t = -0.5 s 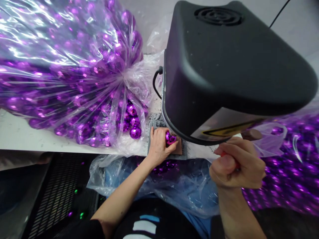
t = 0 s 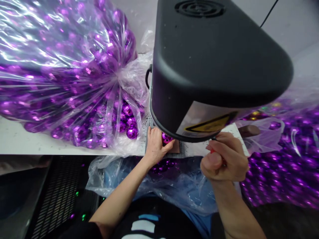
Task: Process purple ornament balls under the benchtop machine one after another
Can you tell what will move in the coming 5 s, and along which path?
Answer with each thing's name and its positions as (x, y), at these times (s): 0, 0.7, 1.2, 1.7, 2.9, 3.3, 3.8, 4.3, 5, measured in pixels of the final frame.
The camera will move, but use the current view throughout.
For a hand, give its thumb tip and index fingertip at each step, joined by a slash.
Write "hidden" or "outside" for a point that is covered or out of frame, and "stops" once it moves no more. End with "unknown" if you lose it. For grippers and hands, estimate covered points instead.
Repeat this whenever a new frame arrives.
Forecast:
shiny purple ornament ball: (132, 133) (132, 133) (132, 133) (123, 127) (166, 135) stops
red-handled drill press lever: (221, 159) (278, 75) (275, 76) (281, 74) (275, 69) (276, 69) (278, 71) (256, 155) (225, 158)
left hand: (166, 141)/(162, 138) (166, 144)/(161, 134) (153, 162)/(153, 150) (117, 132)/(115, 123) (162, 140)/(160, 130) (166, 139)/(162, 130) (164, 140)/(161, 132) (164, 140)/(161, 132) (165, 141)/(164, 135)
right hand: (204, 152)/(198, 146) (264, 47)/(243, 86) (252, 57)/(236, 85) (261, 46)/(250, 89) (272, 38)/(252, 86) (275, 36)/(249, 86) (255, 49)/(235, 86) (223, 138)/(217, 134) (200, 142)/(200, 148)

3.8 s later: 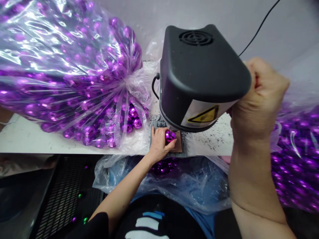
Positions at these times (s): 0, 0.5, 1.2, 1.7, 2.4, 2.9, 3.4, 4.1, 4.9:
shiny purple ornament ball: (137, 123) (137, 123) (137, 123) (137, 123) (137, 123) (137, 123) (139, 123) (155, 142) (164, 135)
red-handled drill press lever: (256, 80) (245, 145) (222, 152) (219, 153) (256, 91) (254, 83) (256, 84) (251, 80) (251, 80)
left hand: (167, 140)/(164, 133) (167, 140)/(164, 133) (168, 141)/(167, 135) (167, 142)/(166, 135) (168, 141)/(164, 132) (167, 164)/(165, 150) (133, 117)/(130, 108) (143, 135)/(153, 136) (162, 141)/(158, 130)
right hand: (236, 64)/(226, 91) (219, 133)/(214, 129) (200, 139)/(200, 144) (199, 142)/(198, 143) (230, 80)/(226, 92) (221, 73)/(221, 82) (222, 70)/(221, 83) (220, 68)/(223, 85) (223, 64)/(222, 84)

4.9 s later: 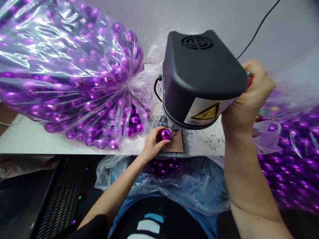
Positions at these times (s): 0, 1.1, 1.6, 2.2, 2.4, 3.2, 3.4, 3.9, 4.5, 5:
shiny purple ornament ball: (165, 135) (171, 137) (171, 137) (171, 138) (172, 138) (172, 138) (172, 136) (171, 170) hidden hidden
shiny purple ornament ball: (139, 128) (139, 128) (139, 128) (139, 128) (139, 128) (139, 128) (139, 128) (139, 128) (141, 126) (151, 138)
red-handled drill press lever: (249, 80) (248, 81) (244, 133) (225, 148) (222, 150) (219, 150) (257, 100) (250, 85) (254, 81) (252, 79)
left hand: (164, 141)/(159, 130) (170, 141)/(166, 133) (169, 141)/(167, 133) (169, 142)/(168, 134) (170, 142)/(168, 135) (169, 142)/(166, 132) (170, 142)/(166, 133) (164, 160)/(163, 146) (137, 133)/(138, 125) (146, 141)/(146, 133)
right hand: (222, 66)/(222, 84) (221, 67)/(222, 84) (217, 122)/(219, 123) (205, 141)/(206, 140) (204, 140)/(201, 138) (204, 142)/(201, 135) (238, 94)/(225, 101) (228, 70)/(225, 88) (230, 66)/(224, 86) (232, 64)/(226, 85)

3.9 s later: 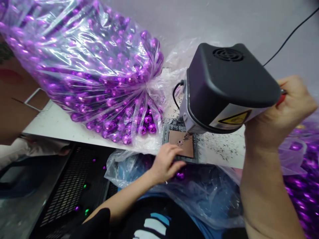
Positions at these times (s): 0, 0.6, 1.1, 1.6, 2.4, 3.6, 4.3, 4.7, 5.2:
shiny purple ornament ball: (152, 129) (153, 127) (165, 138) (173, 139) (184, 141) (183, 142) (183, 142) (183, 141) (190, 162)
red-handled drill press lever: (281, 97) (286, 93) (284, 91) (279, 92) (279, 92) (247, 159) (240, 157) (229, 156) (279, 92)
left hand: (175, 162)/(175, 149) (149, 133)/(150, 125) (160, 140)/(160, 133) (171, 139)/(169, 135) (182, 147)/(178, 137) (181, 145)/(179, 140) (181, 145)/(179, 139) (181, 145)/(178, 136) (186, 167)/(187, 153)
right hand: (258, 81)/(251, 97) (260, 76)/(251, 96) (263, 75)/(252, 95) (260, 73)/(252, 95) (259, 72)/(255, 96) (224, 148)/(223, 149) (227, 150)/(219, 149) (212, 148)/(210, 149) (265, 75)/(249, 94)

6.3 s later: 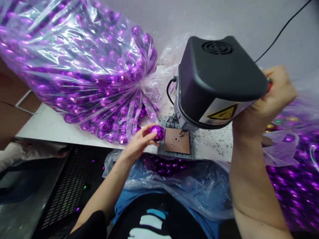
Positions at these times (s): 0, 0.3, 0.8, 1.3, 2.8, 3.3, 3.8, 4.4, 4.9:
shiny purple ornament ball: (158, 133) (167, 136) (174, 136) (178, 137) (178, 138) (178, 137) (178, 138) hidden hidden
red-handled drill press lever: (269, 86) (268, 85) (267, 85) (269, 85) (235, 154) (232, 153) (238, 153) (265, 84) (267, 84)
left hand: (150, 130)/(151, 127) (161, 132)/(163, 135) (172, 140)/(169, 131) (177, 142)/(173, 134) (178, 143)/(175, 135) (177, 142)/(174, 133) (178, 142)/(174, 132) (183, 187)/(178, 161) (131, 132)/(136, 125)
right hand: (253, 68)/(243, 89) (257, 69)/(241, 88) (261, 66)/(239, 89) (263, 66)/(239, 89) (214, 143)/(215, 144) (213, 143)/(211, 140) (223, 139)/(217, 134) (235, 78)/(237, 91) unknown

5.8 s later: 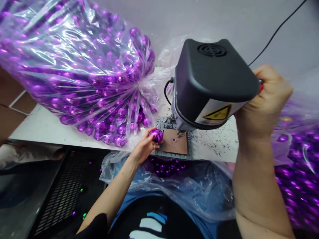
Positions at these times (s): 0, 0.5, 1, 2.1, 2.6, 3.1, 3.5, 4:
shiny purple ornament ball: (157, 136) (169, 137) (175, 138) (176, 139) (177, 139) (176, 139) (176, 139) hidden
red-handled drill press lever: (260, 87) (260, 86) (260, 87) (242, 148) (229, 151) (220, 153) (251, 112) (263, 86)
left hand: (149, 136)/(150, 130) (168, 142)/(162, 132) (170, 144)/(170, 132) (175, 142)/(172, 136) (175, 143)/(172, 136) (175, 142)/(171, 136) (175, 142)/(172, 134) (176, 175)/(173, 155)
right hand: (236, 74)/(234, 91) (238, 72)/(233, 90) (236, 73)/(235, 91) (222, 139)/(220, 136) unknown

